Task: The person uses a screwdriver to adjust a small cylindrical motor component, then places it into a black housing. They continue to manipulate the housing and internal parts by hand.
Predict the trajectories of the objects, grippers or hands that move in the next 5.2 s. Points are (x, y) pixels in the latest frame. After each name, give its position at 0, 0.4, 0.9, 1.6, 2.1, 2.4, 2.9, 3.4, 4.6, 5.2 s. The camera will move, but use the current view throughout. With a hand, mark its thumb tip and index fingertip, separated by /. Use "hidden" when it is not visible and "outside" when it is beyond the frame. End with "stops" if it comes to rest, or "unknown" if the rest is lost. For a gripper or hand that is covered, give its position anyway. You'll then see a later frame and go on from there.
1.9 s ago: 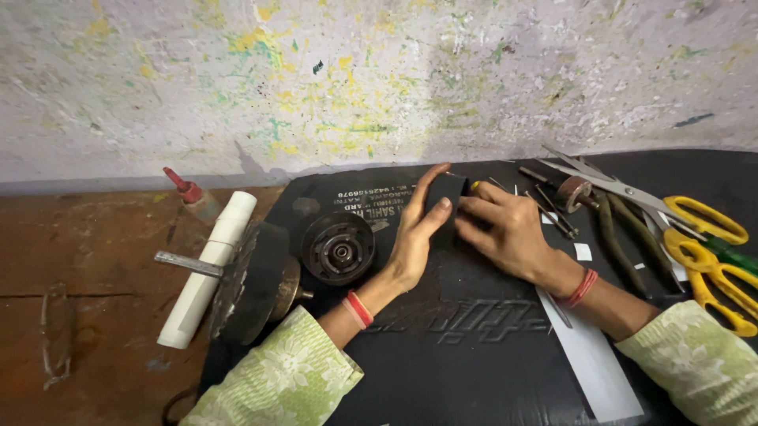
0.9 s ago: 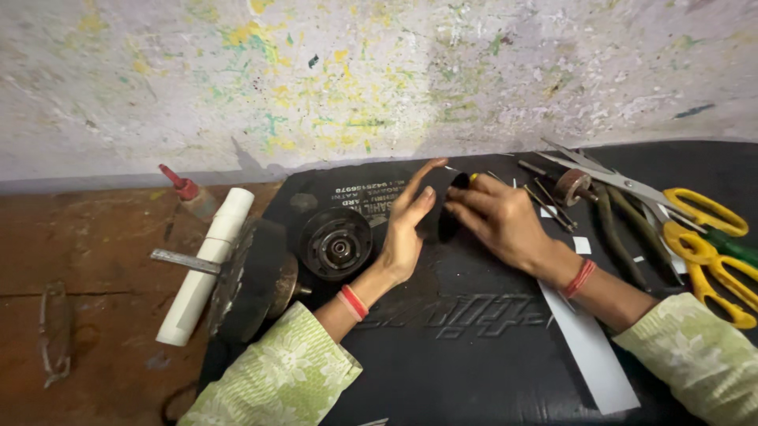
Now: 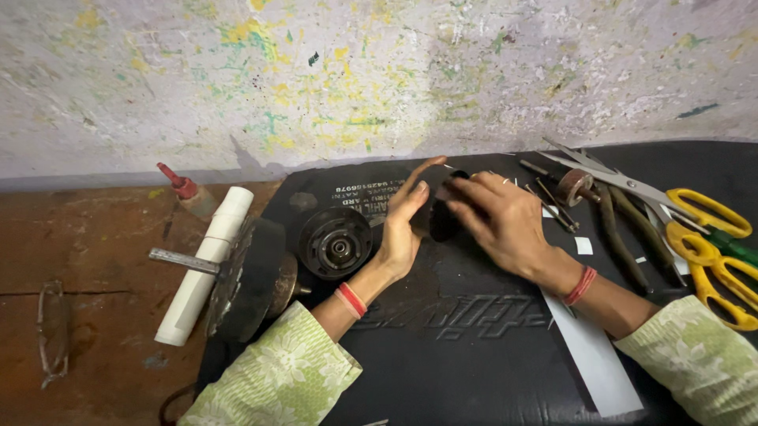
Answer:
small piece of brown sandpaper: hidden (454, 191) (452, 192) hidden hidden hidden hidden (455, 176) (450, 186) (450, 197)
left hand: (423, 184)/(443, 160) (427, 184)/(445, 161) (423, 181)/(442, 159) (420, 185)/(440, 160) (420, 183)/(442, 159) (420, 182)/(442, 159) (418, 185)/(441, 161) (416, 183)/(440, 158) (432, 185)/(433, 178) (435, 189)/(430, 189)
right hand: (452, 207)/(454, 179) (463, 197)/(456, 188) (466, 194)/(466, 178) (444, 199)/(442, 185) (438, 209)/(438, 188) (435, 215)/(435, 195) (436, 208)/(435, 188) (467, 181)/(459, 170) (453, 208)/(458, 160) (452, 219)/(453, 178)

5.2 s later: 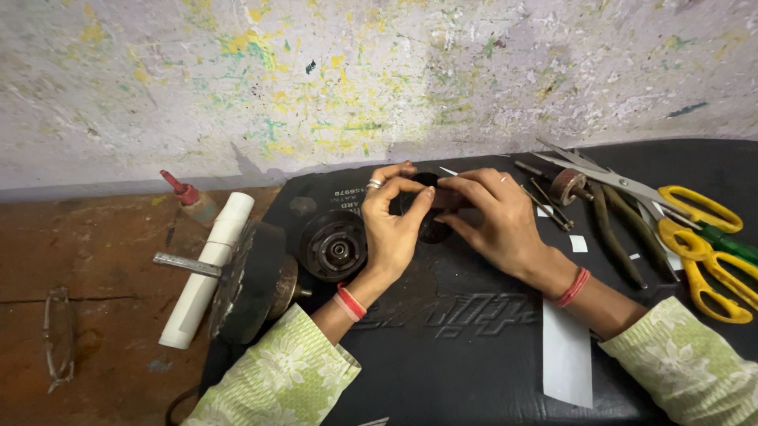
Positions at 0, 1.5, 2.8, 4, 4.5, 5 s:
black cylindrical motor housing: (428, 209) (427, 208) (425, 206) (434, 212) (446, 208) (451, 200)
small piece of brown sandpaper: (444, 199) (443, 197) (438, 192) (446, 190) (463, 192) (448, 186)
left hand: (430, 192)/(425, 192) (430, 196)/(425, 199) (423, 225)/(410, 171) (427, 233)/(417, 174) (451, 240)/(430, 156) (428, 211)/(437, 161)
right hand: (447, 221)/(446, 181) (445, 214)/(450, 179) (450, 204)/(444, 186) (452, 201)/(454, 188) (471, 191)/(469, 180) (458, 195)/(455, 179)

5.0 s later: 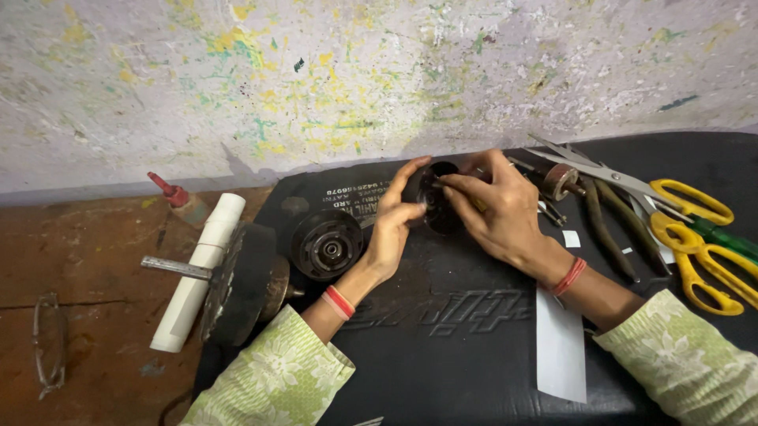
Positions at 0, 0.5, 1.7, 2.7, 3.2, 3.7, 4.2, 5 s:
left hand: (420, 209)/(429, 159) (464, 245)/(444, 163) (455, 239)/(443, 165) (457, 235)/(432, 161) stops
right hand: (450, 193)/(446, 177) (462, 205)/(446, 193) (447, 216)/(430, 199) (455, 190)/(451, 175) (453, 215)/(435, 195) (458, 204)/(442, 182) stops

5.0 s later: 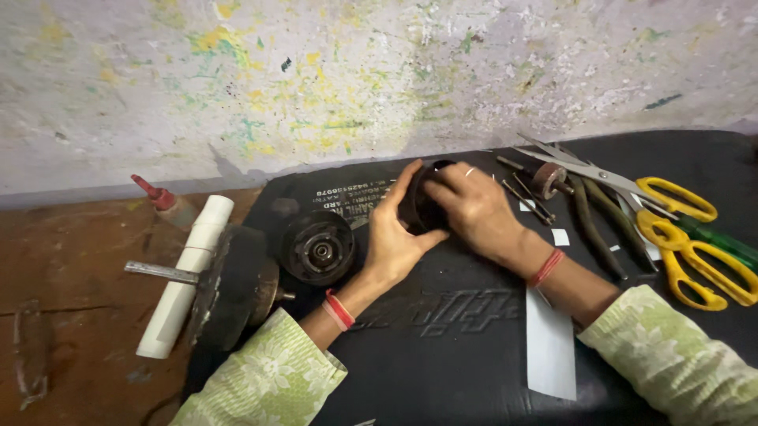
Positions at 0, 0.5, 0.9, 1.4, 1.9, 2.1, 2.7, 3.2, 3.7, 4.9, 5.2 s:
small piece of brown sandpaper: hidden hidden hidden hidden (447, 174) (448, 173) (426, 179) (425, 178) hidden hidden hidden
right hand: (448, 208)/(429, 187) (439, 216)/(422, 195) (452, 204)/(434, 183) (439, 219)/(424, 198) (461, 167)/(448, 174) (464, 166)/(455, 171) (430, 204)/(423, 186) (444, 203)/(423, 179) (446, 201)/(428, 182) (438, 211)/(420, 191) (441, 216)/(416, 190)

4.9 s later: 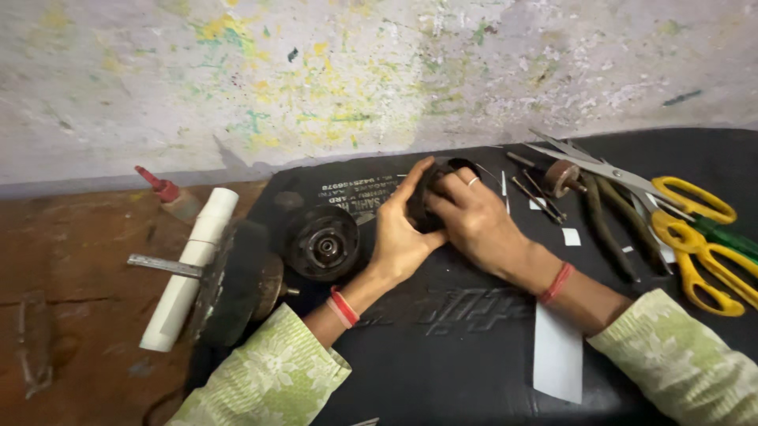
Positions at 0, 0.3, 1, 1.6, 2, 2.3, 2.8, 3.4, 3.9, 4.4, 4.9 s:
small piece of brown sandpaper: hidden hidden hidden (462, 159) (459, 170) (450, 168) (435, 177) stops
left hand: (458, 229)/(434, 157) (455, 229)/(431, 155) (457, 229)/(430, 155) (457, 231)/(427, 153) (460, 230)/(430, 156) (436, 212)/(421, 159) (411, 184)/(418, 165) (431, 204)/(414, 158) (428, 197)/(416, 159) stops
right hand: (444, 208)/(426, 187) (447, 213)/(422, 187) (446, 205)/(428, 181) (468, 164)/(471, 152) (473, 177)/(467, 151) (461, 181)/(464, 145) (444, 190)/(443, 166) (443, 204)/(439, 168) (451, 207)/(430, 177) (439, 203)/(434, 174) (445, 208)/(427, 188)

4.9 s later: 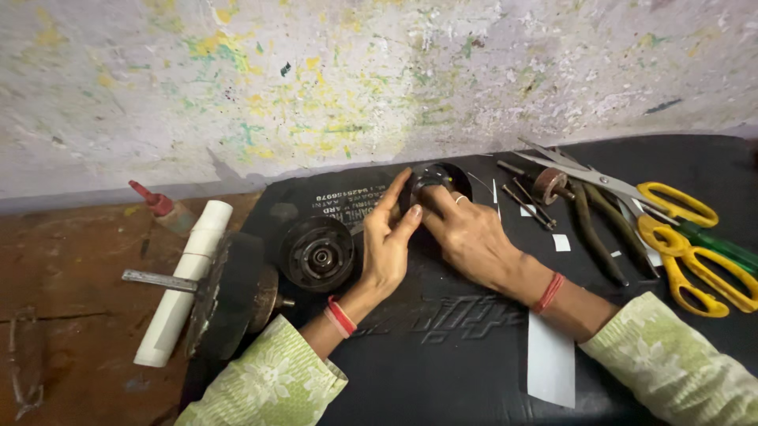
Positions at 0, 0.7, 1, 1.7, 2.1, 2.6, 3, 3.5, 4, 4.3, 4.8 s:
black cylindrical motor housing: (436, 196) (433, 196) (432, 196) (437, 196) (431, 196) (436, 196) (433, 196) (438, 197) (432, 198) (419, 189) (421, 197)
small piece of brown sandpaper: (424, 191) hidden hidden (424, 194) (424, 192) (424, 190) (425, 191) (426, 192) (426, 177) (440, 173) (424, 182)
left hand: (419, 210)/(407, 171) (419, 210)/(405, 170) (419, 210)/(406, 171) (418, 209)/(409, 171) (419, 209)/(407, 172) (420, 209)/(409, 168) (421, 211)/(408, 171) (423, 213)/(412, 171) (418, 207)/(409, 169) (404, 202)/(392, 164) (413, 209)/(389, 166)
right hand: (439, 218)/(421, 198) (444, 213)/(425, 181) (443, 215)/(424, 182) (442, 220)/(425, 200) (450, 217)/(422, 184) (446, 221)/(424, 195) (452, 214)/(426, 184) (445, 221)/(422, 192) (462, 200)/(431, 172) (460, 185)/(446, 166) (442, 195)/(429, 180)

